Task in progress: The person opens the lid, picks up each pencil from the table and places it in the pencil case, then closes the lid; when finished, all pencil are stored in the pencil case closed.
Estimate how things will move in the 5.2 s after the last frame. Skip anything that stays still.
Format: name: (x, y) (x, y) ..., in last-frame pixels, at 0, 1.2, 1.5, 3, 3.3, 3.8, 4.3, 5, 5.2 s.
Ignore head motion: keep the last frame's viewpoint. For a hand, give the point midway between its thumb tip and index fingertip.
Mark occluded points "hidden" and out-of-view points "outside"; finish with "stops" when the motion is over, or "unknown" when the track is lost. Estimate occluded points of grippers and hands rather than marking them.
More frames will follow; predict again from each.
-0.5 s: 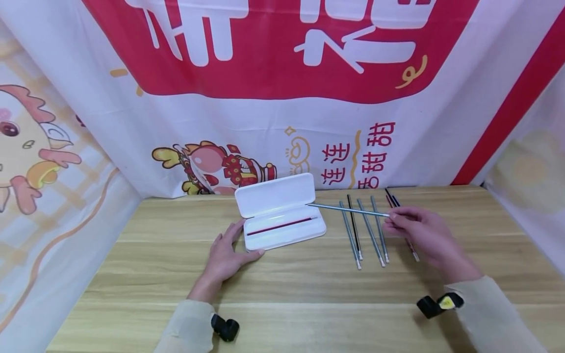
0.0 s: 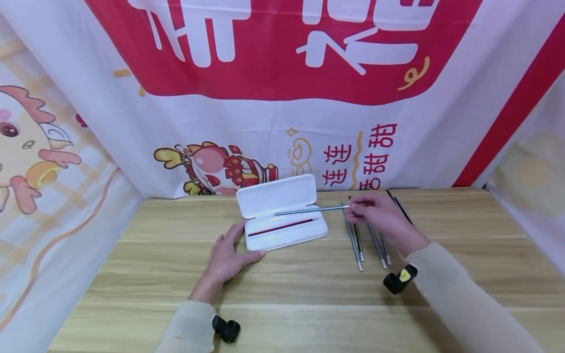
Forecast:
gray-green pencil: (313, 210) (282, 222) stops
dark blue pencil: (403, 212) (403, 212) (403, 212) (403, 212) (403, 212) (403, 212) (421, 234) (421, 231) (427, 231)
right hand: (345, 204) (312, 208) (311, 209) (330, 192) (365, 198) (407, 223) (425, 241) (426, 250) (428, 251)

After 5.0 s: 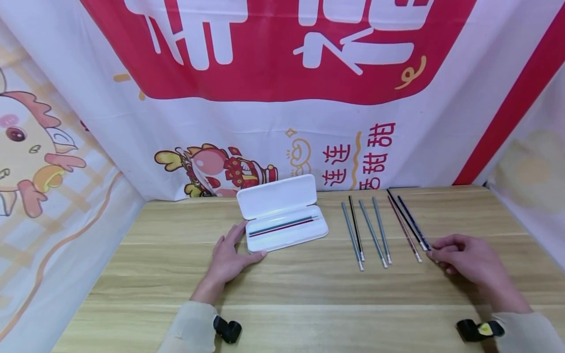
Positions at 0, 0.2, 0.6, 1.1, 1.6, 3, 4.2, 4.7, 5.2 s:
dark blue pencil: (417, 227) (422, 227) (425, 227) (426, 224) (428, 223) (409, 208) (316, 209) (293, 214) (285, 217)
right hand: (426, 249) (429, 250) (432, 250) (435, 245) (441, 242) (430, 230) (345, 205) (320, 204) (310, 205)

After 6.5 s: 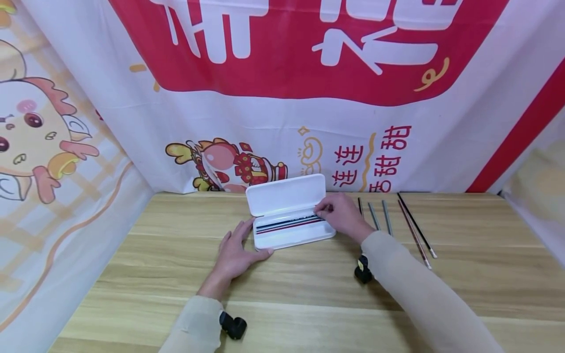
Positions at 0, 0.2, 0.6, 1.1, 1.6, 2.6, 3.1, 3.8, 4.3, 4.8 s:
black pencil: (417, 226) (417, 226) (417, 226) (417, 226) (417, 226) (417, 226) (432, 227) (434, 227) (435, 227) (440, 226)
right hand: (312, 212) (313, 211) (318, 211) (343, 212) (377, 225) (426, 241) (427, 244) (427, 245) (428, 246) (432, 247)

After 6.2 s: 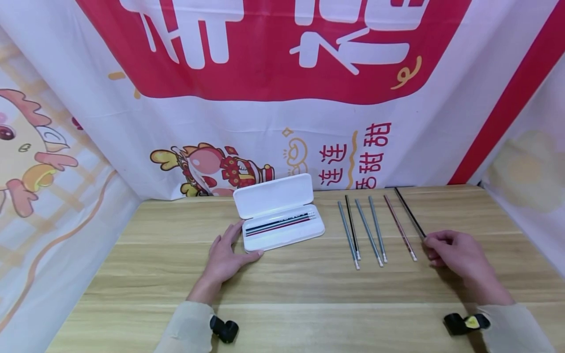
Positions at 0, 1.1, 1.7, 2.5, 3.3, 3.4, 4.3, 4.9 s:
black pencil: (412, 216) (432, 185) (409, 186) (369, 202) (304, 209) (298, 208) (279, 217) (278, 218)
right hand: (423, 237) (437, 217) (423, 219) (394, 221) (332, 205) (326, 204) (301, 206) (303, 207)

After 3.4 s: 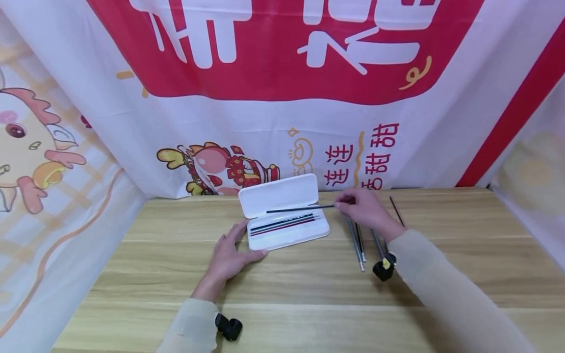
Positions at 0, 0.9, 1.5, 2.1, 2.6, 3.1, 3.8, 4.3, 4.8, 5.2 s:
black pencil: (303, 209) (283, 217) stops
pink pencil: (398, 213) (398, 213) (398, 213) (398, 213) (398, 213) (414, 231) (413, 231) (412, 230) (407, 229) (408, 228)
right hand: (331, 205) (306, 206) (308, 207) (338, 197) (383, 223) (408, 248) (412, 254) stops

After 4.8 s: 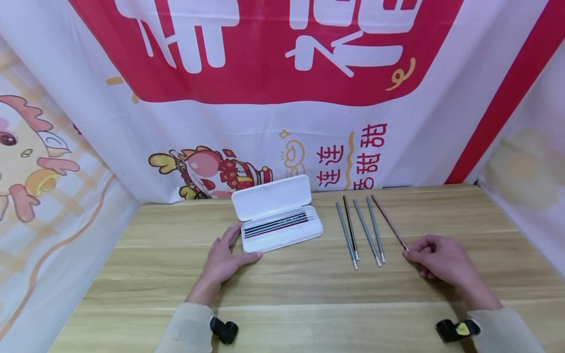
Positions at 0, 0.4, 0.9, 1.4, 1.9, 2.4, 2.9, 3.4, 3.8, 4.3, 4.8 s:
pink pencil: (391, 225) (392, 224) (392, 224) (393, 223) (398, 221) (401, 212) (394, 209) (325, 216) (288, 217) (278, 226) (279, 229)
right hand: (405, 252) (405, 251) (405, 252) (405, 250) (412, 244) (414, 240) (410, 236) (356, 217) (318, 210) (305, 215) (304, 216)

